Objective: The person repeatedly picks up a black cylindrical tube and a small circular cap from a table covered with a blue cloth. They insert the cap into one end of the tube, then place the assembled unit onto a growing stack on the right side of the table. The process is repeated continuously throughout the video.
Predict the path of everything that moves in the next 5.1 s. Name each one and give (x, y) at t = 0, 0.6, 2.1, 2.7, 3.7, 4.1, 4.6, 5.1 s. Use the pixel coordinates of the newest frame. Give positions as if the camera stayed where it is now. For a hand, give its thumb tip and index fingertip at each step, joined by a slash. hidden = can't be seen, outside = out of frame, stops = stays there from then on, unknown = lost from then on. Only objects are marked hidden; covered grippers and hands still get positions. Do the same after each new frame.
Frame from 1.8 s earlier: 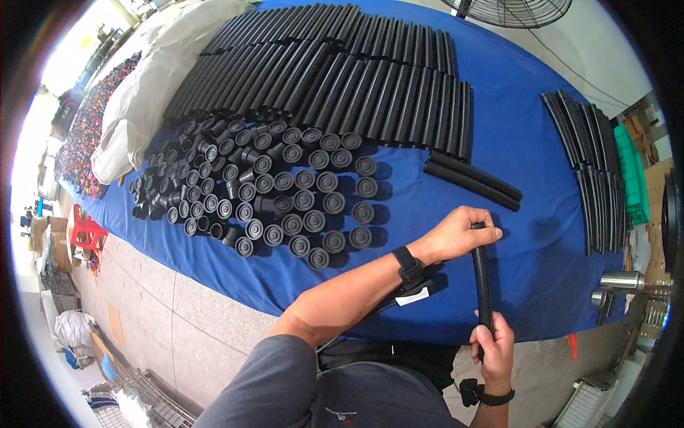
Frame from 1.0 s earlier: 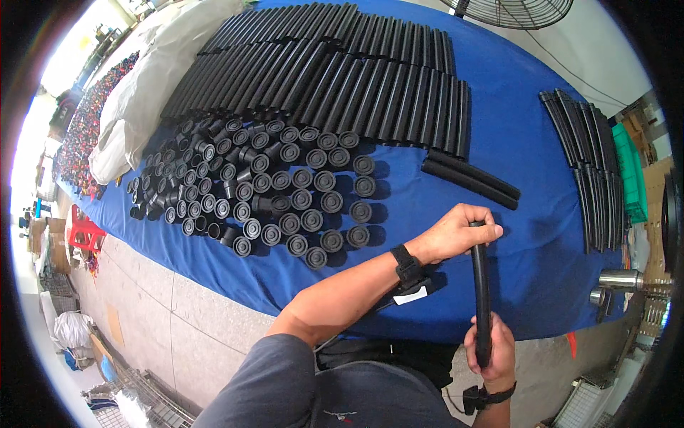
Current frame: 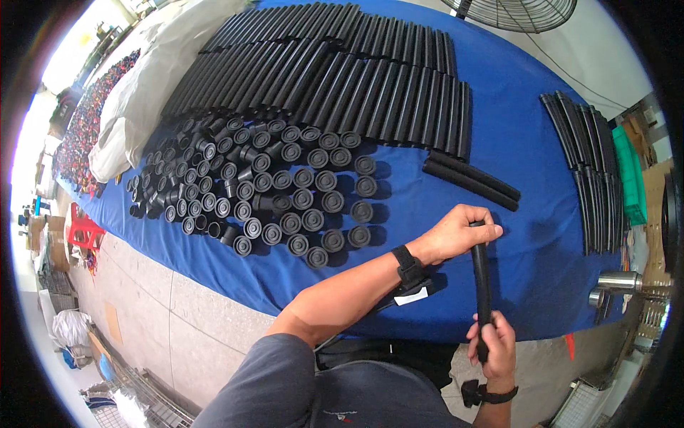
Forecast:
black tube: (482, 291) (482, 285) (588, 132) (587, 133) (591, 135) (591, 135) hidden hidden
black tube: (470, 185) (470, 185) (470, 185) (470, 185) (467, 192) (454, 205) (449, 231) (461, 227)
round black cap: (478, 224) (475, 225) (579, 102) (579, 106) (582, 106) (582, 106) hidden hidden
round black cap: (349, 139) (349, 139) (349, 139) (349, 139) (349, 139) (349, 139) (339, 135) (375, 117)
left hand: (502, 230)/(490, 241) (494, 232)/(485, 240) (476, 257)/(479, 247) (478, 259)/(479, 248) (478, 286)/(468, 281) (382, 213)/(377, 207) (348, 142)/(343, 129) (377, 121)/(379, 107)
right hand: (488, 321)/(476, 319) (478, 324)/(470, 319) (588, 147)/(593, 147) (587, 151)/(594, 147) (490, 227)/(494, 201) (472, 226)/(480, 216) (466, 246)/(463, 256) (473, 241)/(467, 248)

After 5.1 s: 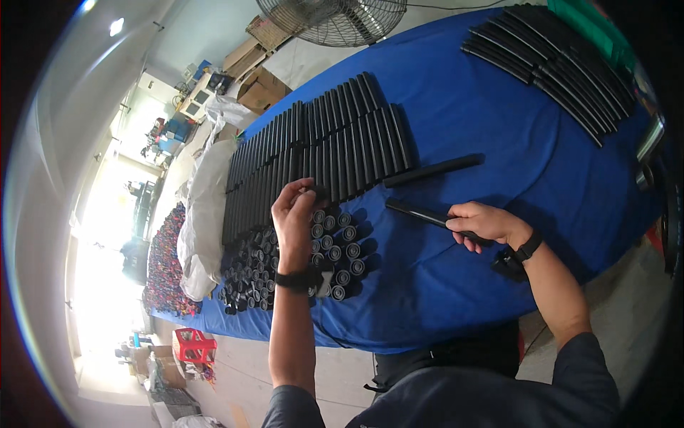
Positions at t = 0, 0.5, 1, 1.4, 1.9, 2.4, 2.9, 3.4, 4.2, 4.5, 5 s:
black tube: (438, 219) (488, 245) (486, 261) (485, 261) (520, 214) (488, 239) (492, 249) (492, 253) (507, 230) (504, 240) (491, 252)
round black cap: (315, 194) (435, 253) (438, 266) (440, 266) (457, 265) (446, 266) (441, 270) (441, 271) (444, 229) stops
left hand: (314, 197)/(314, 186) (448, 243)/(468, 215) (446, 268)/(476, 246) (446, 266)/(477, 244) (471, 247)/(489, 237) (459, 258)/(482, 227) (451, 258)/(479, 230) (452, 260)/(479, 232) (434, 217)/(453, 195) (429, 206)/(443, 205) (428, 208)/(448, 205)
right hand: (448, 225)/(452, 233) (501, 267)/(504, 258) (495, 280)/(501, 261) (496, 283)/(500, 266) (538, 218)/(537, 203) (505, 256)/(519, 236) (506, 267)/(512, 243) (505, 269)/(510, 250) (508, 258)/(505, 246) (509, 252)/(500, 251) unknown

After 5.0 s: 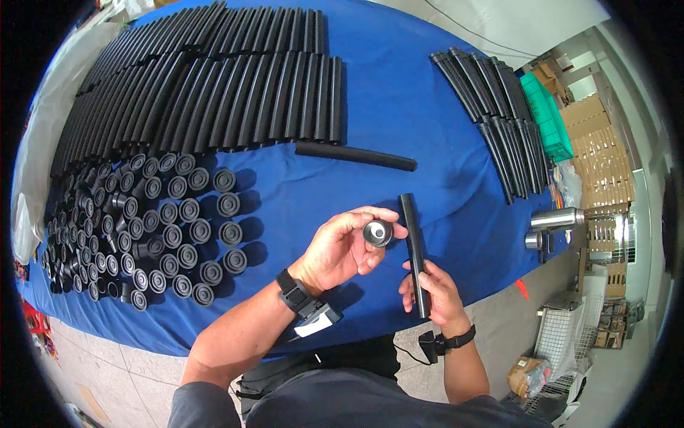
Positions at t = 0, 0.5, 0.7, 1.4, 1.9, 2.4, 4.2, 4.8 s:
black tube: (405, 269) (390, 281) (373, 279) (364, 275) (364, 273) (361, 276) (385, 291) (388, 292)
round black cap: (377, 233) (337, 210) (342, 212) (333, 209) (334, 211) (331, 214) (354, 228) (357, 231)
left hand: (363, 205)/(390, 212) (331, 178)/(346, 196) (335, 181)/(348, 200) (325, 178)/(339, 207) (320, 175)/(345, 199) (313, 174)/(342, 205) (380, 221)/(372, 235) (383, 224)/(371, 245)

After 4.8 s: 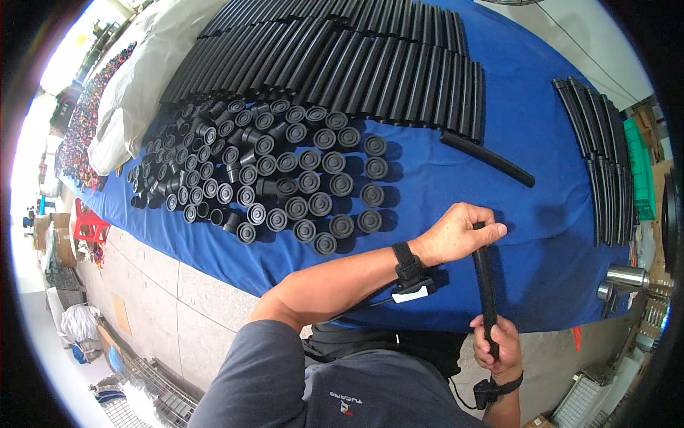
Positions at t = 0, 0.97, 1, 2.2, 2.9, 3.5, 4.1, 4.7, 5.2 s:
right hand: (487, 328)/(477, 319) (489, 319)/(490, 311) (492, 320)/(488, 314) (492, 321)/(492, 315) (494, 321)/(490, 318) (490, 321)/(494, 311) (495, 319)/(498, 309) (497, 318)/(499, 312) (502, 315)/(493, 316)

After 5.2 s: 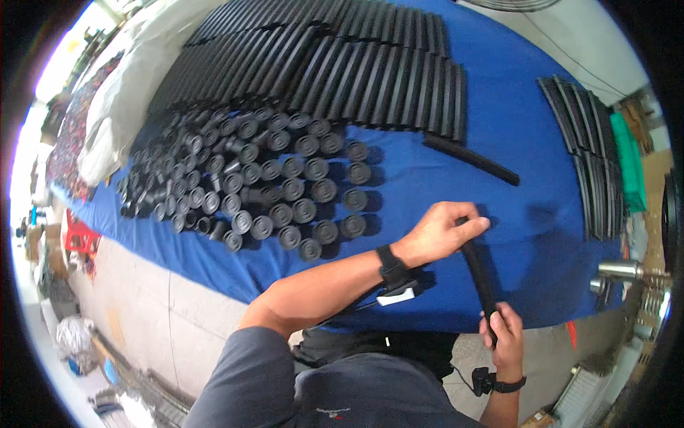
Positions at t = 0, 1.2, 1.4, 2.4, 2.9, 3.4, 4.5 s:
black tube: (482, 281) (517, 274) (547, 214) (578, 106) (580, 107) (603, 124) hidden
black tube: (473, 158) (473, 158) (473, 158) (473, 158) (473, 158) (470, 157) (496, 181)
round black cap: (462, 221) (509, 229) (544, 166) (569, 78) (570, 80) (593, 92) hidden
left hand: (482, 222)/(472, 236) (469, 237)/(471, 205) (469, 220)/(469, 188) (468, 251)/(470, 240) (463, 251)/(467, 241) (462, 229)/(464, 226) (354, 233)/(326, 219)
right hand: (492, 313)/(483, 314) (494, 302)/(501, 291) (541, 252)/(547, 245) (581, 122)/(584, 122) (582, 124)/(591, 123) (491, 169)/(492, 154) (493, 198)/(477, 191)

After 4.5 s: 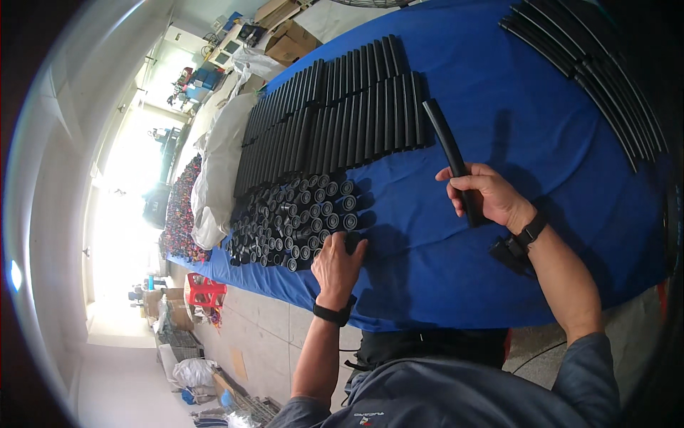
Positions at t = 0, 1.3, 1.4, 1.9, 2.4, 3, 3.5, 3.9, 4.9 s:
black tube: (455, 163) (469, 258) (470, 261) (467, 267) (521, 231) (471, 239) (462, 242) (508, 213) (472, 259)
round black cap: (351, 242) (433, 239) (435, 242) (435, 247) (438, 246) (437, 246) (433, 250) (446, 251) (428, 259)
left hand: (363, 244)/(343, 238) (441, 263)/(475, 244) (438, 271)/(474, 251) (435, 274)/(473, 257) (456, 235)/(470, 243) (454, 253)/(478, 233) (446, 256)/(475, 239) (466, 237)/(484, 234) (438, 265)/(476, 245)
right hand: (453, 180)/(442, 180) (483, 277)/(502, 262) (487, 279)/(506, 263) (488, 286)/(502, 269) (534, 240)/(546, 224) (499, 262)/(517, 251) (491, 260)/(492, 235) (535, 227)/(534, 212) (495, 278)/(510, 256)

